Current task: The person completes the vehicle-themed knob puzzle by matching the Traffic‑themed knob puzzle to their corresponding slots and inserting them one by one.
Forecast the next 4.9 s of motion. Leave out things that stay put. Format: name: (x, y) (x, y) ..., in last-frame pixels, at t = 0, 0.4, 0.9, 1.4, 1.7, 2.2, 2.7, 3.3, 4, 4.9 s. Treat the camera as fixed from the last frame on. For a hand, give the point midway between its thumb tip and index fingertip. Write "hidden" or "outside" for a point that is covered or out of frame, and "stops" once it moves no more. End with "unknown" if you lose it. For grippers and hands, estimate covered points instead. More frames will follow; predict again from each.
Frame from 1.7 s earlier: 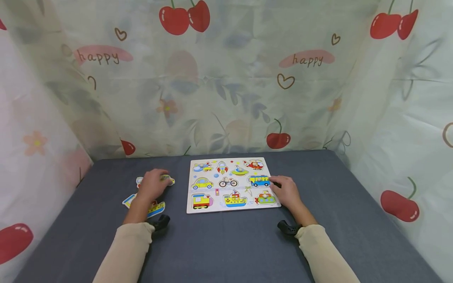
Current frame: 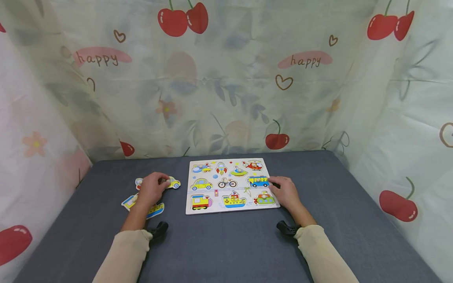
yellow car puzzle piece: (171, 183) (179, 181) (188, 185) (193, 186) (196, 185) (202, 184) stops
left hand: (172, 179) (180, 178) (188, 182) (194, 182) (196, 182) (202, 181) (204, 180) (204, 180) (204, 181) (200, 181)

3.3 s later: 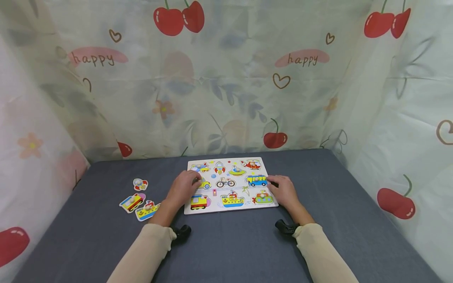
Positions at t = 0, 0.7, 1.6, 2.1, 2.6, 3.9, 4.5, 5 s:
left hand: (203, 180) (203, 181) (198, 181) (189, 179) (181, 181) (166, 182) (159, 183) (153, 182)

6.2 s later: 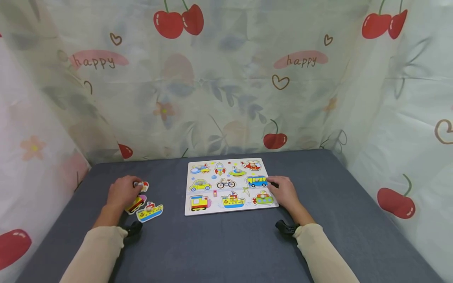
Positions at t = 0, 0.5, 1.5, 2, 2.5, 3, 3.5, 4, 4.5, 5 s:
red and blue rocket puzzle piece: (142, 186) (142, 186) (149, 186) (155, 184) (161, 184) (163, 185) (165, 185) (169, 181) (174, 175) (188, 170)
left hand: (146, 182) (144, 182) (152, 183) (159, 181) (165, 182) (167, 182) (167, 183) (172, 179) (178, 174) (191, 169)

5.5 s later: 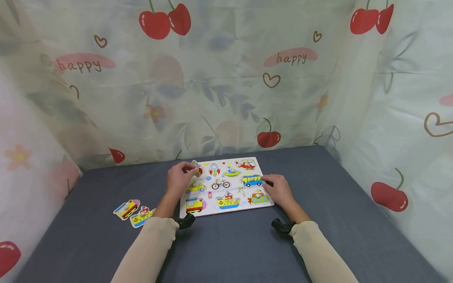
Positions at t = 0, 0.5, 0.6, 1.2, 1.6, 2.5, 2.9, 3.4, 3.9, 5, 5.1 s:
red and blue rocket puzzle piece: (195, 169) (202, 168) (203, 169) (208, 167) (211, 167) (213, 167) stops
left hand: (197, 167) (203, 167) (204, 167) (209, 164) (212, 164) (214, 164) (213, 164) (214, 165) (214, 166) (214, 172) (212, 173)

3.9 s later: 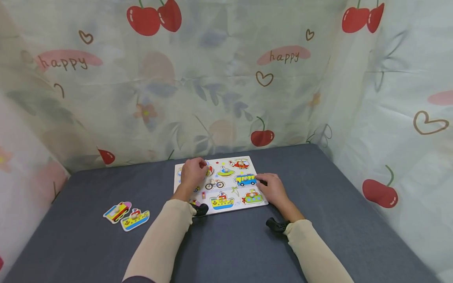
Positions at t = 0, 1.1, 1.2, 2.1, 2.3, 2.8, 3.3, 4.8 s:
left hand: (207, 166) (207, 172) (206, 173) (191, 182) (184, 185) (166, 194) (150, 201) (138, 215)

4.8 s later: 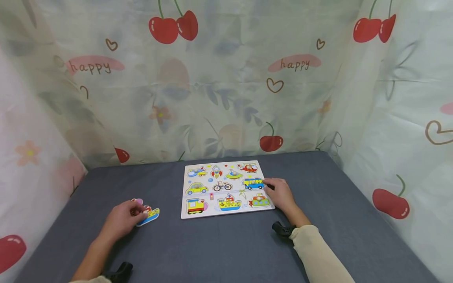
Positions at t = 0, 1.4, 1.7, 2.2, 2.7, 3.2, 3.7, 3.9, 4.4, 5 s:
yellow and blue ship puzzle piece: (147, 215) (165, 212) (172, 214) (185, 215) (193, 214) (203, 209) (214, 204) (218, 202) (223, 202) (230, 202)
left hand: (150, 211) (167, 208) (174, 209) (187, 210) (195, 210) (204, 205) (215, 199) (218, 198) (224, 198) (229, 197)

